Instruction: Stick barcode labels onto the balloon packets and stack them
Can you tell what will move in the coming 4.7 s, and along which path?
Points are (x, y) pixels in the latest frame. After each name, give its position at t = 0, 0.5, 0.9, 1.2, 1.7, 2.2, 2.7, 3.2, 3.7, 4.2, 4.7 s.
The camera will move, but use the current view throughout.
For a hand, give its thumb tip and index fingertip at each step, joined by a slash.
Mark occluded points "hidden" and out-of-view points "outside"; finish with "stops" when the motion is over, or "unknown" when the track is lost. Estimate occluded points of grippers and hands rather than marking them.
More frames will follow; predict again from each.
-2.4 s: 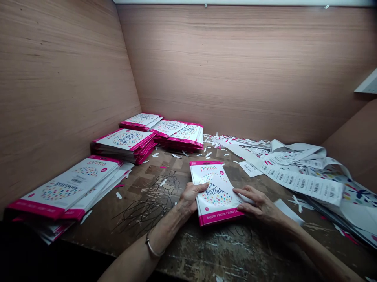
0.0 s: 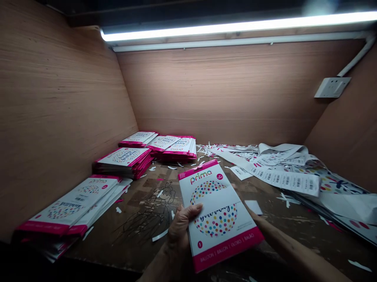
stack of pink and white balloon packets: (216, 213) (219, 218) (221, 214) (217, 216) (236, 194) (248, 216) (242, 220) (232, 211) (204, 201) (190, 214) (189, 218)
white backing paper strip: (214, 201) (217, 206) (220, 204) (218, 211) (238, 191) (204, 208) (206, 214) (228, 208) (236, 182) (230, 184) (240, 200)
left hand: (201, 207)/(199, 196) (207, 211)/(201, 201) (206, 210)/(202, 196) (209, 213)/(204, 203) (207, 222)/(227, 227) (204, 197)/(201, 198) (208, 200)/(204, 210) (209, 200)/(208, 199) (191, 194)/(190, 192) (178, 206)/(179, 203) (177, 209)/(178, 205)

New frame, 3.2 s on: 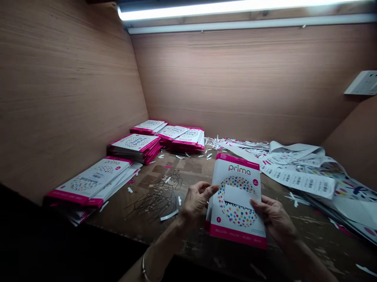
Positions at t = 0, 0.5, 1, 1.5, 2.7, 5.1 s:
stack of pink and white balloon packets: (238, 201) (209, 189) (195, 200) (193, 203) (194, 205) (214, 208)
white backing paper strip: (237, 196) (245, 173) (237, 175) (246, 191) (242, 157) (242, 157)
white backing paper band: hidden hidden hidden hidden (269, 125) (209, 195)
left hand: (216, 188)/(215, 187) (197, 181)/(197, 179) (185, 191)/(185, 189) (182, 194)/(184, 191) (183, 196)/(185, 193) (202, 198)/(204, 193)
right hand: (249, 199)/(245, 195) (252, 175)/(255, 181) (247, 171)/(249, 173) (250, 171)/(254, 174) (279, 120)/(273, 118) (212, 180)/(199, 184)

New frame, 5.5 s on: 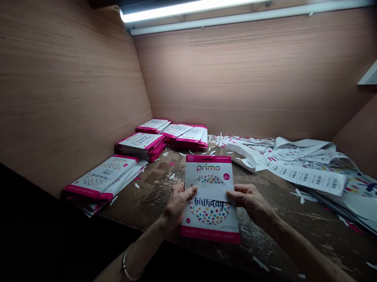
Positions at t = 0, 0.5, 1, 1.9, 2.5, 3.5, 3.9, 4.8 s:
stack of pink and white balloon packets: (209, 198) (242, 180) (244, 206) (235, 217) (234, 218) (231, 219) stops
white backing paper band: (211, 192) (244, 169) (243, 193) (232, 205) (233, 207) (225, 207) (225, 206) (226, 209)
left hand: (200, 189)/(200, 184) (202, 196)/(215, 200) (205, 193)/(202, 191) (213, 198)/(217, 202) (232, 206)/(230, 210) (220, 223)/(228, 205) (220, 225)/(228, 209) (220, 227)/(228, 214)
right hand: (229, 191)/(222, 194) (258, 178)/(255, 175) (257, 204)/(254, 204) (248, 211)/(243, 198) (241, 218)/(224, 208) (239, 219)/(226, 210) (239, 227)/(225, 208) (242, 229)/(230, 207)

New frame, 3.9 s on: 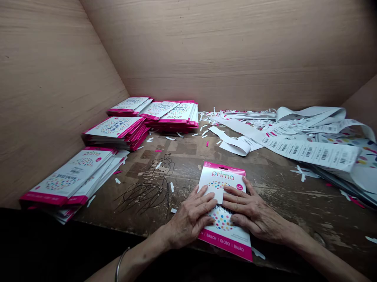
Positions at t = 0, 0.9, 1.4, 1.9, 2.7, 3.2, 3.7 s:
stack of pink and white balloon packets: (224, 209) (224, 210) (222, 209) (223, 208) (222, 200) stops
white backing paper band: (218, 194) (219, 196) (220, 197) (220, 196) (226, 194) stops
white barcode label: (371, 240) (371, 240) (371, 240) (371, 240) (371, 240) outside (284, 214)
left hand: (212, 221)/(221, 202) (212, 221)/(220, 206) (212, 224)/(223, 206) (212, 223)/(224, 207) (210, 220)/(225, 197) (215, 226)/(230, 202) (223, 245)/(225, 213)
right hand: (233, 220)/(217, 201) (236, 220)/(223, 198) (239, 224)/(225, 202) (238, 224)/(224, 201) (321, 243)/(308, 216) outside (294, 214)/(298, 225)

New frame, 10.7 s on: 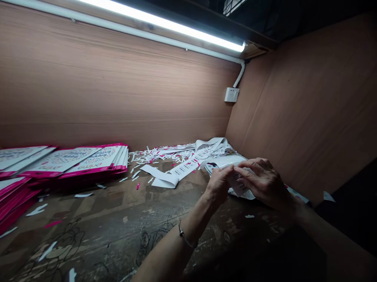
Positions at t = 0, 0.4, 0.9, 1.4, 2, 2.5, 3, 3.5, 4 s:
long strip of barcode labels: (236, 177) (239, 179) (239, 179) (237, 184) (235, 183) (236, 184) (237, 185) (243, 186) (244, 192)
white barcode label: hidden hidden hidden hidden (252, 227) (317, 239) (297, 229) hidden hidden
left hand: (236, 165)/(240, 166) (237, 164)/(242, 170) (242, 167)/(245, 176) (243, 170)/(239, 184) (227, 167)/(228, 172) (228, 170)/(231, 173) (228, 171)/(231, 175) (236, 165)/(240, 171) (245, 172)/(242, 181)
right hand: (242, 177)/(234, 169) (248, 179)/(240, 173) (249, 183)/(244, 187) (245, 186)/(246, 192) (273, 233)/(263, 235) (311, 229)/(318, 235) (298, 223)/(306, 235) (255, 189)/(257, 179) (253, 192)/(246, 183)

